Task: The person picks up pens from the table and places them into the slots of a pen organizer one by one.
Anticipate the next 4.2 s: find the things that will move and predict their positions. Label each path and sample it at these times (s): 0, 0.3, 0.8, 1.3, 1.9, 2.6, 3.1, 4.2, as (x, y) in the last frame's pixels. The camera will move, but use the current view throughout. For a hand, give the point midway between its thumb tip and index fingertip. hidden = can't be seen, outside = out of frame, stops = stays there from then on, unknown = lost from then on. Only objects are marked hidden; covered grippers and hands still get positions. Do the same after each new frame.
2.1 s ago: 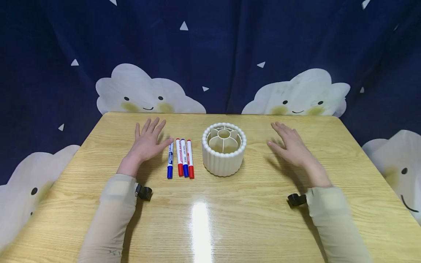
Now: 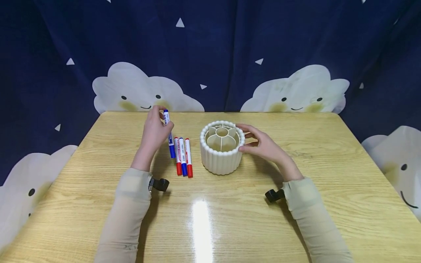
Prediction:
white marker with blue cap: (169, 134) (175, 121) (188, 107) (200, 102) (210, 110) (215, 121) (217, 122) (211, 124)
left hand: (169, 116) (173, 103) (184, 88) (195, 85) (207, 94) (216, 108) (221, 119) (195, 120)

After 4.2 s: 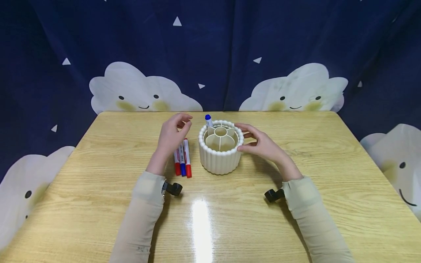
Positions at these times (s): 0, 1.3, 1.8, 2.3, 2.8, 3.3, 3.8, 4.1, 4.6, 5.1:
white marker with red cap: (176, 158) (176, 157) (175, 158) (172, 154) (175, 144) (176, 133) (174, 124) (174, 119) (183, 117) (194, 120)
left hand: (193, 120) (177, 140) (177, 143) (175, 136) (173, 126) (169, 116) (165, 108) (164, 105) (171, 104) (185, 110)

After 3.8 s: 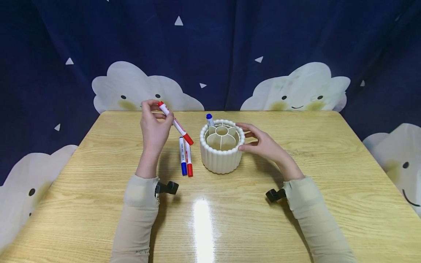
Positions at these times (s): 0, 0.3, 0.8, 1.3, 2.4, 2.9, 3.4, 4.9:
white marker with red cap: (176, 123) (176, 119) (184, 117) (195, 120) (208, 129) stops
left hand: (166, 107) (165, 104) (173, 104) (187, 109) (209, 122) (211, 125) (204, 121) (183, 139)

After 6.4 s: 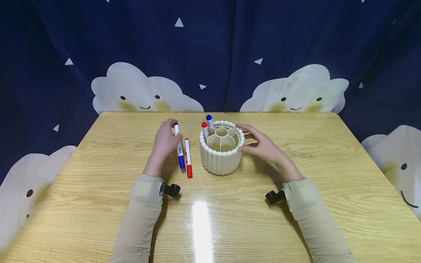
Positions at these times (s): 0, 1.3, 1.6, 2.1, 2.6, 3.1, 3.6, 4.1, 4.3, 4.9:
white marker with blue cap: (180, 147) (181, 129) (180, 123) (192, 121) (204, 129) (209, 137) stops
left hand: (180, 128) (175, 109) (174, 104) (185, 102) (198, 111) (210, 124) (214, 133) (196, 122) (191, 125) (188, 136)

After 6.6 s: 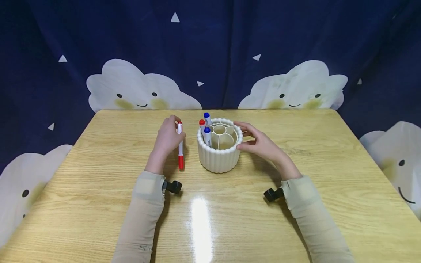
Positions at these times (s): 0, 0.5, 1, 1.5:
white marker with red cap: (181, 145) (179, 134) (188, 115) (205, 97)
left hand: (183, 127) (179, 116) (187, 95) (200, 77)

